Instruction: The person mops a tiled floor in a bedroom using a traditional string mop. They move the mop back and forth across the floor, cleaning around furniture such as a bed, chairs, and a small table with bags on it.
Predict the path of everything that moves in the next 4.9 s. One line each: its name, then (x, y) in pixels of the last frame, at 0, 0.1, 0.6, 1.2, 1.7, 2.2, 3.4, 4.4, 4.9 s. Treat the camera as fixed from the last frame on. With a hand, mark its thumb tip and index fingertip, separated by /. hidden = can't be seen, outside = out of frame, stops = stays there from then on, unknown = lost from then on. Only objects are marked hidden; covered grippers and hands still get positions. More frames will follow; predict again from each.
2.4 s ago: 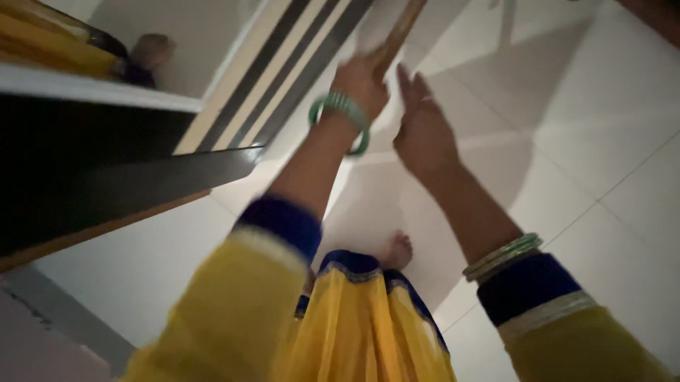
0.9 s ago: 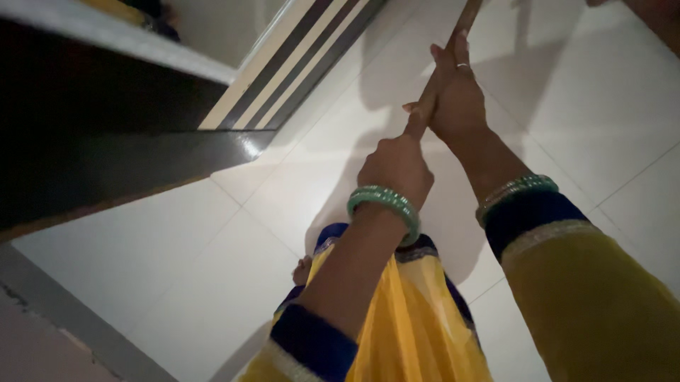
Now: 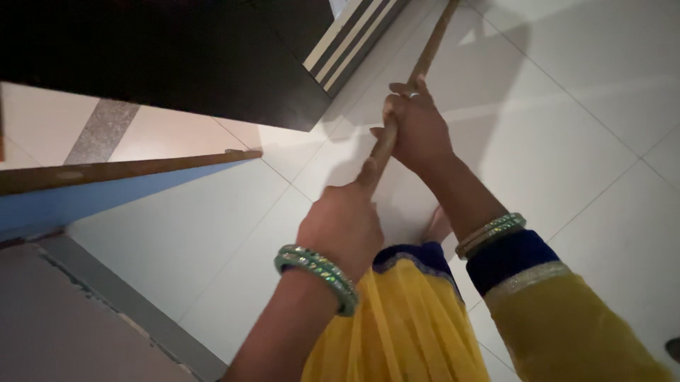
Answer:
string mop with wooden handle: (421, 70) (419, 65) outside outside outside outside outside outside outside
left hand: (366, 212)/(368, 156) (366, 205)/(366, 154) (464, 130)/(486, 66) outside outside outside outside outside outside
right hand: (375, 134)/(390, 122) (374, 126)/(388, 115) (456, 84)/(473, 65) outside outside outside outside outside outside

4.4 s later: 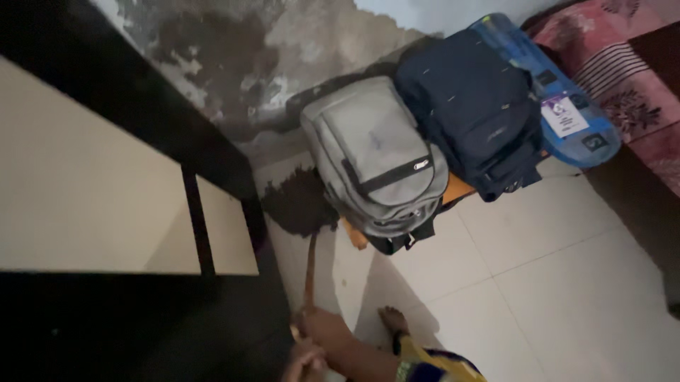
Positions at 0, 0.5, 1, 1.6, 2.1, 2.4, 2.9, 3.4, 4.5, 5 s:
string mop with wooden handle: (311, 253) (304, 213) (283, 170) (279, 189) (288, 237) (293, 264) (297, 258) (285, 256) (273, 341) (248, 269)
left hand: (318, 340)/(321, 336) (313, 265)/(317, 264) (281, 185)/(284, 184) (286, 207)/(288, 206) (280, 272)/(283, 273) (307, 317)/(311, 316) (350, 311)/(351, 310) (322, 302)/(326, 304) outside (271, 311)/(272, 312)
right hand: (304, 338)/(301, 333) (296, 267)/(296, 263) (274, 209)/(274, 205) (277, 223)/(278, 223) (278, 276)/(280, 272) (292, 309)/(292, 309) (315, 292)/(315, 292) (315, 273)/(308, 271) outside (272, 286)/(272, 292)

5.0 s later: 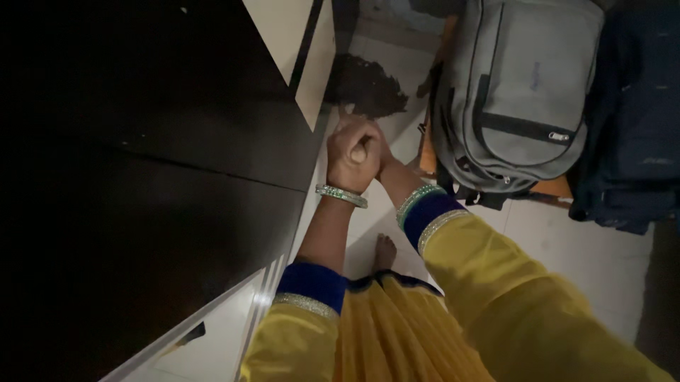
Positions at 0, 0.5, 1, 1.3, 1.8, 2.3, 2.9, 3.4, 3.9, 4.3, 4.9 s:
string mop with wooden handle: (351, 101) (341, 131) (325, 181) (326, 213) (348, 258) (355, 248) (376, 178) (372, 245) (393, 229) (404, 182) (376, 200)
left hand: (372, 137)/(374, 138) (362, 169)/(366, 167) (347, 221)/(352, 218) (346, 257)/(350, 253) (377, 324)/(388, 325) (389, 373)/(390, 365) (413, 216)/(412, 215) (374, 291)/(380, 290) (423, 313)/(428, 311) (463, 211)/(464, 211) (400, 236)/(397, 236)
right hand: (347, 138)/(344, 143) (339, 156)/(333, 159) (331, 198)/(327, 195) (320, 236)/(319, 234) (346, 310)/(348, 306) (350, 322)/(350, 323) (361, 203)/(359, 210) (336, 271)/(332, 267) (385, 282)/(384, 276) (409, 207)/(404, 202) (356, 211)/(348, 208)

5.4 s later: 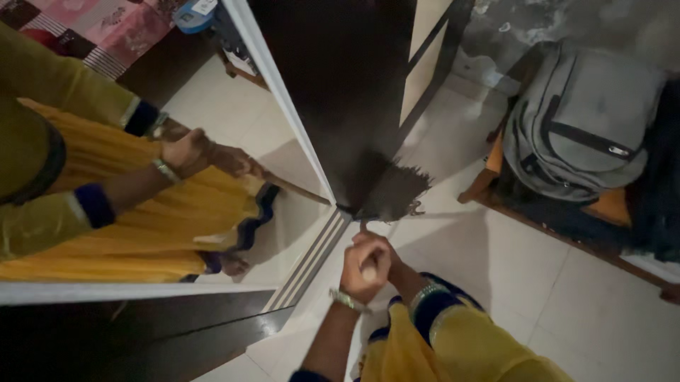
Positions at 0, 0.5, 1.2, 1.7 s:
string mop with wooden handle: (365, 220) (384, 230) (493, 227) (405, 203)
left hand: (385, 254)/(386, 254) (391, 265)/(392, 255) (523, 258)/(526, 259) (420, 239)/(424, 239)
right hand: (357, 249)/(358, 250) (366, 268)/(366, 265) (465, 256)/(466, 250) (381, 232)/(379, 230)

